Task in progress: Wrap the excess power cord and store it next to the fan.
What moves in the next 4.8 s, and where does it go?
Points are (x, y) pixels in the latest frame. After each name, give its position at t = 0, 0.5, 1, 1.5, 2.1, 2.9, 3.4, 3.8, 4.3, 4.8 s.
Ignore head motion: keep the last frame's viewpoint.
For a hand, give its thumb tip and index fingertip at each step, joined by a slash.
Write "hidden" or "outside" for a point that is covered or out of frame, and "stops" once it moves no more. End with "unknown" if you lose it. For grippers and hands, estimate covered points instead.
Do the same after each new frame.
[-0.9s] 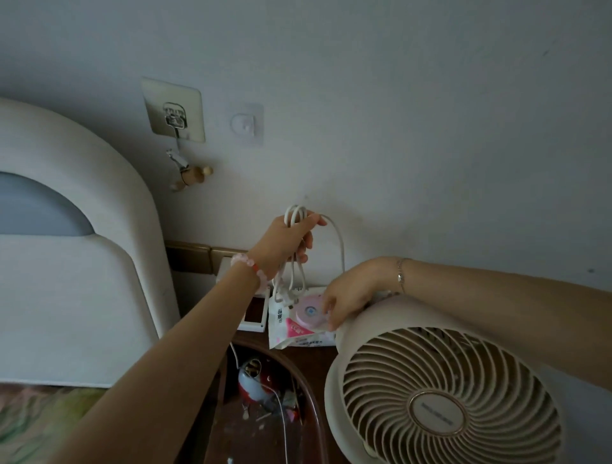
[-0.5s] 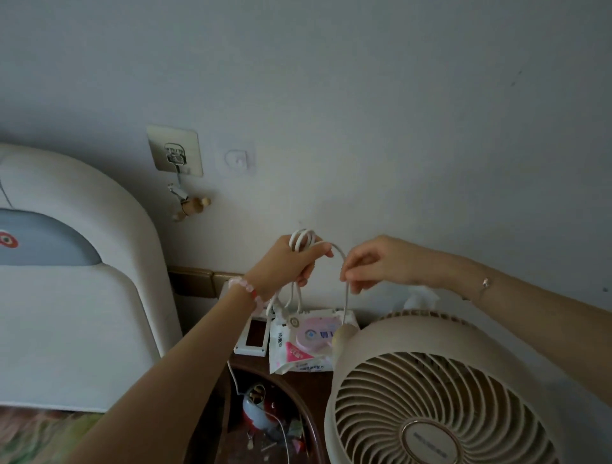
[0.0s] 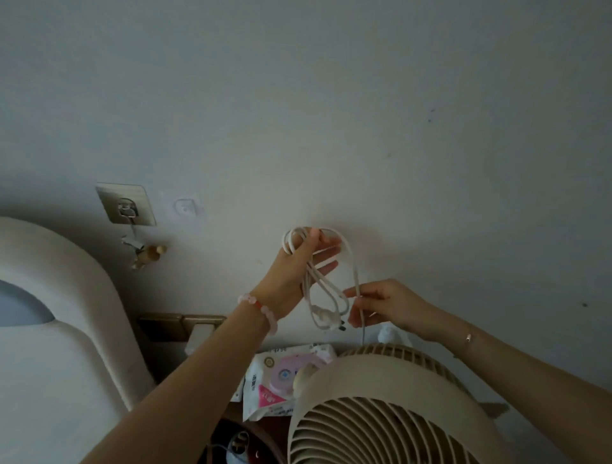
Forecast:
white coiled power cord: (315, 276) (382, 283) (448, 273) (511, 325) (496, 343) (518, 324) (542, 348) (526, 321) (512, 335) (461, 380)
left hand: (319, 230)/(331, 243) (401, 241)/(411, 258) (483, 259)/(469, 280) (462, 333)/(464, 324) (430, 351)/(426, 362) (459, 329)/(459, 332) (502, 349)/(480, 336) (503, 296)/(491, 298) (443, 365)/(448, 360) (446, 390)/(444, 376)
right hand: (354, 300)/(339, 297) (383, 303)/(368, 297) (419, 289)/(413, 277) (500, 308)/(496, 311) (483, 331)/(484, 335) (507, 311)/(518, 309) (521, 330)/(536, 330) (507, 309)/(521, 308) (497, 330)/(497, 327) (440, 375)/(448, 382)

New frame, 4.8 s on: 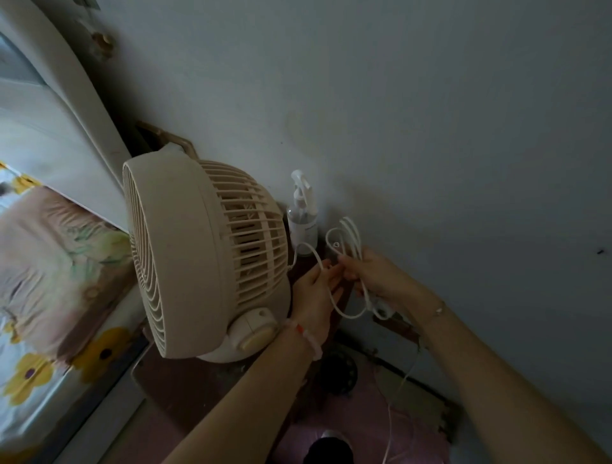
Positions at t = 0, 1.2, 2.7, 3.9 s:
white coiled power cord: (356, 268) (317, 274) (308, 291) (318, 295)
left hand: (330, 266)/(342, 258) (330, 325)/(309, 296) (310, 335)/(297, 305) (318, 371)/(313, 331)
right hand: (337, 254)/(336, 261) (306, 284)/(305, 300) (305, 294)/(319, 274) (325, 306)/(332, 290)

